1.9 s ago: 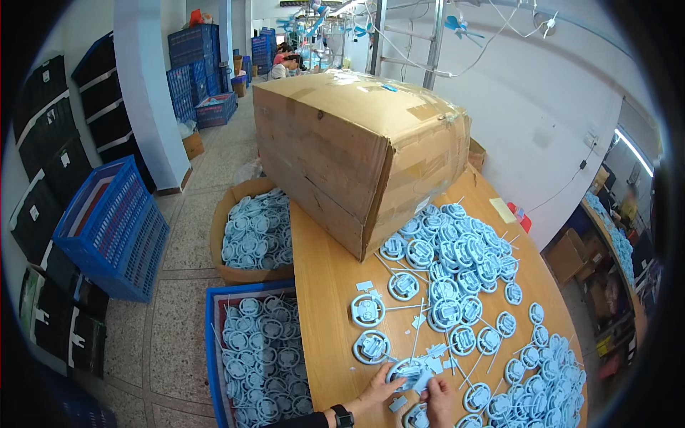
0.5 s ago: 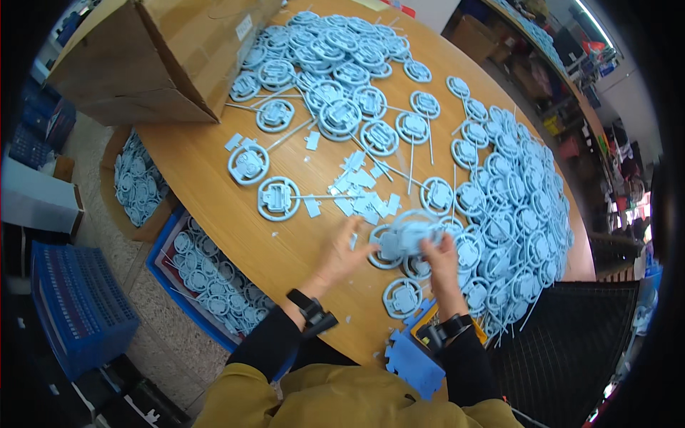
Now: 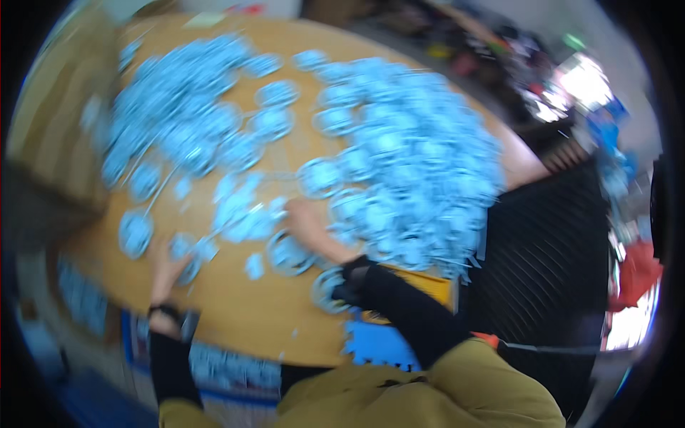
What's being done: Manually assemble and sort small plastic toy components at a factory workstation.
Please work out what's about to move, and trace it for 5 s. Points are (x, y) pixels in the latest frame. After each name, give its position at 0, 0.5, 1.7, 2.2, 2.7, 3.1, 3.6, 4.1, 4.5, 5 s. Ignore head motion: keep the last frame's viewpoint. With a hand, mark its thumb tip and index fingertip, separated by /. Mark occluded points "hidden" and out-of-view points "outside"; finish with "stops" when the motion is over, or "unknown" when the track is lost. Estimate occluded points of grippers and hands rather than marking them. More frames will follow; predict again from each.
light blue toy steering wheel: (184, 258) (211, 254) (254, 224) (274, 245) (310, 247) (312, 250) (345, 239) hidden hidden hidden
light blue toy steering wheel: (135, 232) (135, 232) (135, 232) (135, 232) (135, 232) (135, 232) (135, 232) (135, 232) (135, 232) (149, 230)
light blue toy steering wheel: (289, 254) (289, 254) (289, 254) (289, 254) (289, 254) (289, 254) (289, 254) (289, 254) (308, 219) (305, 221)
left hand: (190, 257)/(169, 236) (213, 235)/(208, 222) (261, 235)/(254, 219) (267, 248)/(257, 220) (316, 257)/(292, 227) (315, 256)/(297, 228) (320, 270)/(302, 240) (288, 274)/(275, 252) (245, 242)/(225, 221) (160, 236)/(141, 216)
right hand: (285, 224)/(285, 214) (277, 216)/(278, 204) (274, 230)/(279, 216) (289, 246)/(291, 233) (322, 248)/(324, 234) (323, 253)/(327, 240) (363, 242)/(368, 232) (342, 300)/(329, 273) (303, 253)/(298, 228) (258, 239)/(257, 225)

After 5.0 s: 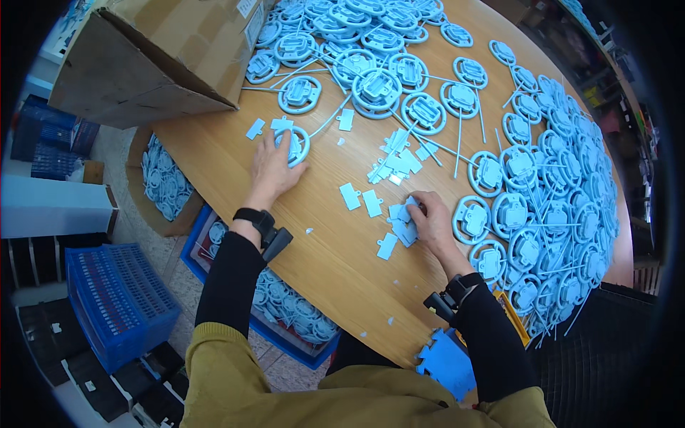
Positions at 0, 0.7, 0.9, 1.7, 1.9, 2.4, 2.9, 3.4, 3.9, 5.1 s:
light blue toy steering wheel: (291, 147) (377, 216) (389, 221) hidden hidden hidden hidden hidden hidden hidden
light blue toy steering wheel: (377, 89) (377, 89) (377, 89) (377, 89) (377, 89) (369, 109) (393, 211) (403, 212) (460, 208) hidden
light blue toy steering wheel: (423, 112) (423, 112) (423, 112) (423, 112) (423, 112) (423, 112) (423, 112) (423, 112) (423, 112) (395, 188)
small blue battery cover: (410, 207) (382, 229) (385, 229) hidden hidden hidden hidden hidden hidden hidden
small blue battery cover: hidden hidden hidden hidden (399, 171) (412, 194) (400, 228) (402, 222) (456, 214) hidden
left hand: (300, 157)/(286, 129) (375, 225)/(369, 197) (388, 233)/(388, 203) (332, 153)/(316, 130) (376, 137)/(356, 114) (374, 125)/(357, 109) (393, 228)/(386, 192) (403, 227)/(395, 192) (451, 224)/(442, 194) (374, 181)/(388, 173)
right hand: (408, 208)/(414, 194) (397, 221)/(406, 210) (402, 222)/(398, 214) (418, 186)/(422, 170) (410, 184)/(414, 172) (424, 203)/(425, 202) (405, 225)/(417, 231) (411, 215)/(414, 218) (466, 219)/(462, 215) (416, 200)/(414, 191)

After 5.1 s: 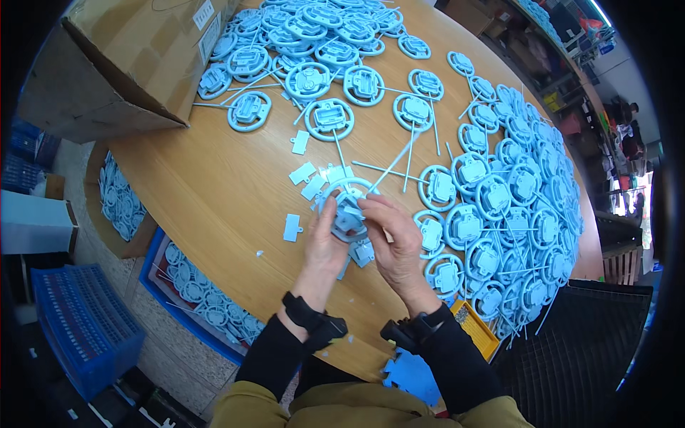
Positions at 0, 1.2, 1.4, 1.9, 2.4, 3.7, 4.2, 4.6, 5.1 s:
light blue toy steering wheel: (349, 209) (369, 208) (426, 203) hidden hidden hidden hidden hidden hidden
light blue toy steering wheel: (329, 119) (329, 119) (329, 119) (345, 133) (346, 227) stops
light blue toy steering wheel: hidden hidden hidden hidden hidden (285, 118) (308, 266) (314, 277) (340, 269)
light blue toy steering wheel: hidden hidden hidden hidden hidden (480, 122) (516, 190) stops
small blue battery cover: (349, 210) (370, 218) (425, 210) hidden hidden hidden hidden hidden hidden
left hand: (328, 201)/(342, 192) (364, 215)/(349, 199) (401, 214)/(382, 182) (342, 109)/(326, 76) (249, 82)/(234, 61) (274, 148)/(271, 133) (282, 268)/(291, 249) (293, 276)/(302, 257) (326, 267)/(328, 252)
right hand: (370, 221)/(369, 212) (386, 222)/(386, 205) (435, 225)/(439, 209) (399, 144)/(403, 123) (369, 112)/(382, 85) (468, 129)/(486, 108) (409, 238)/(416, 215) (395, 267)/(396, 255) (380, 287)/(385, 270)

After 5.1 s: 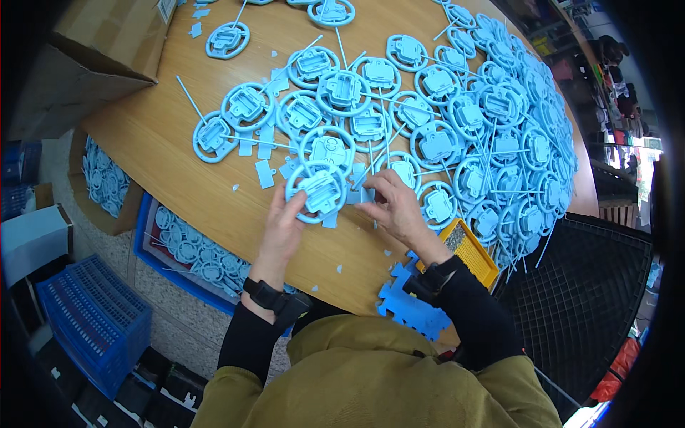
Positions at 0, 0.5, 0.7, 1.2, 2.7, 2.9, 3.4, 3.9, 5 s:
light blue toy steering wheel: (326, 150) (326, 150) (326, 150) (326, 150) (353, 188) (352, 173) (351, 172) (346, 174) hidden
light blue toy steering wheel: (316, 192) (355, 185) (370, 188) (397, 197) hidden hidden hidden hidden hidden
small blue battery cover: (359, 196) (360, 195) (370, 194) (396, 205) hidden hidden hidden hidden hidden
small blue battery cover: hidden hidden hidden hidden (388, 178) (377, 178) (362, 180) (350, 183) hidden
left hand: (299, 191)/(301, 176) (351, 192)/(339, 170) (368, 201)/(353, 175) (400, 209)/(380, 183) (338, 171)/(347, 155) (358, 177)/(340, 147) (358, 184)/(347, 149) (353, 188)/(342, 151) (328, 212)/(320, 190)
right hand: (361, 207)/(364, 188) (374, 187)/(384, 163) (386, 181)/(385, 173) (411, 202)/(412, 191) (389, 194)/(390, 162) (379, 198)/(387, 166) (366, 187)/(369, 181) (372, 182)/(372, 185) (494, 105)/(506, 81)

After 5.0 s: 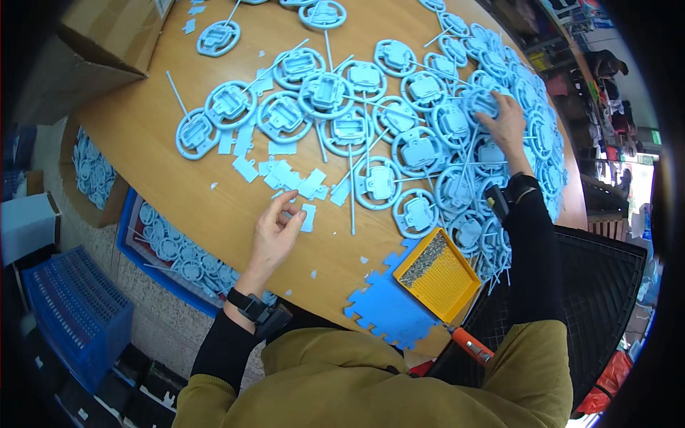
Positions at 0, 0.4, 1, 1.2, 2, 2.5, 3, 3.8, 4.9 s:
light blue toy steering wheel: (197, 133) (197, 133) (197, 133) (197, 133) (197, 133) (197, 133) (197, 133) (250, 179) (329, 188)
light blue toy steering wheel: (484, 107) (378, 178) (256, 211) (285, 217) (298, 206) (308, 207) (385, 177) hidden hidden
small blue battery cover: hidden hidden hidden hidden hidden hidden (312, 185) (309, 189) (329, 197)
left hand: (303, 216)/(296, 194) (348, 222)/(334, 184) (253, 210)/(254, 192) (281, 210)/(286, 196) (303, 219)/(304, 190) (306, 223)/(309, 193) (284, 186)/(254, 154) (245, 176)/(229, 156) (328, 205)/(308, 161)
right hand: (481, 115)/(494, 91) (390, 185)/(399, 174) (319, 214)/(325, 202) (313, 221)/(309, 208) (327, 215)/(329, 218) (321, 211)/(326, 200) (411, 181)/(401, 169) (316, 199)/(316, 184) (344, 196)/(349, 182)

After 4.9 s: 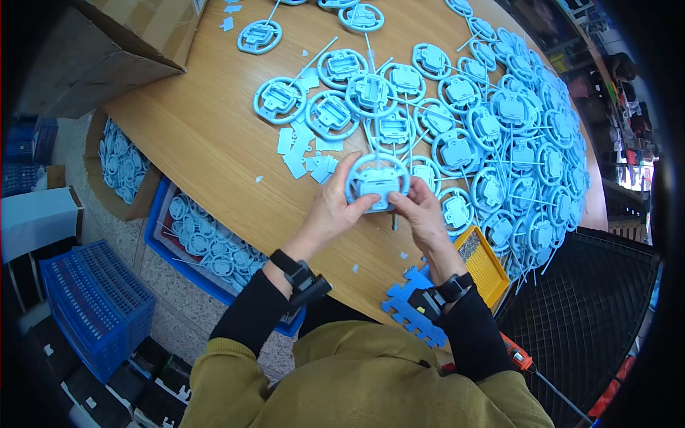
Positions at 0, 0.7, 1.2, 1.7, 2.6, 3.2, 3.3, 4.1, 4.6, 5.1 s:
light blue toy steering wheel: (279, 100) (269, 117) (327, 163) (348, 176) hidden hidden hidden hidden hidden hidden
light blue toy steering wheel: (370, 95) (370, 95) (370, 95) (370, 95) (383, 82) (306, 205) (314, 224) (330, 176) (351, 172) (399, 181)
small blue battery cover: hidden (358, 182) (329, 178) (350, 180) hidden hidden hidden hidden hidden hidden
small blue battery cover: hidden hidden hidden hidden hidden hidden (381, 191) (383, 191) (360, 177) (397, 188)
left hand: (376, 199)/(357, 156) (285, 129)/(267, 95) (321, 156)/(318, 143) (343, 181)/(338, 153) (377, 114)/(385, 67) (295, 197)/(297, 176) (302, 217)/(312, 196) (325, 185)/(316, 164) (353, 184)/(334, 165) (393, 195)/(371, 160)
right hand: (391, 191)/(394, 179) (364, 191)/(364, 172) (343, 178)/(339, 169) (364, 174)/(365, 161) (379, 196)/(373, 177) (387, 203)/(391, 195) (384, 219)/(385, 201) (389, 197)/(389, 199) (370, 183)/(374, 180) (416, 181)/(415, 174)

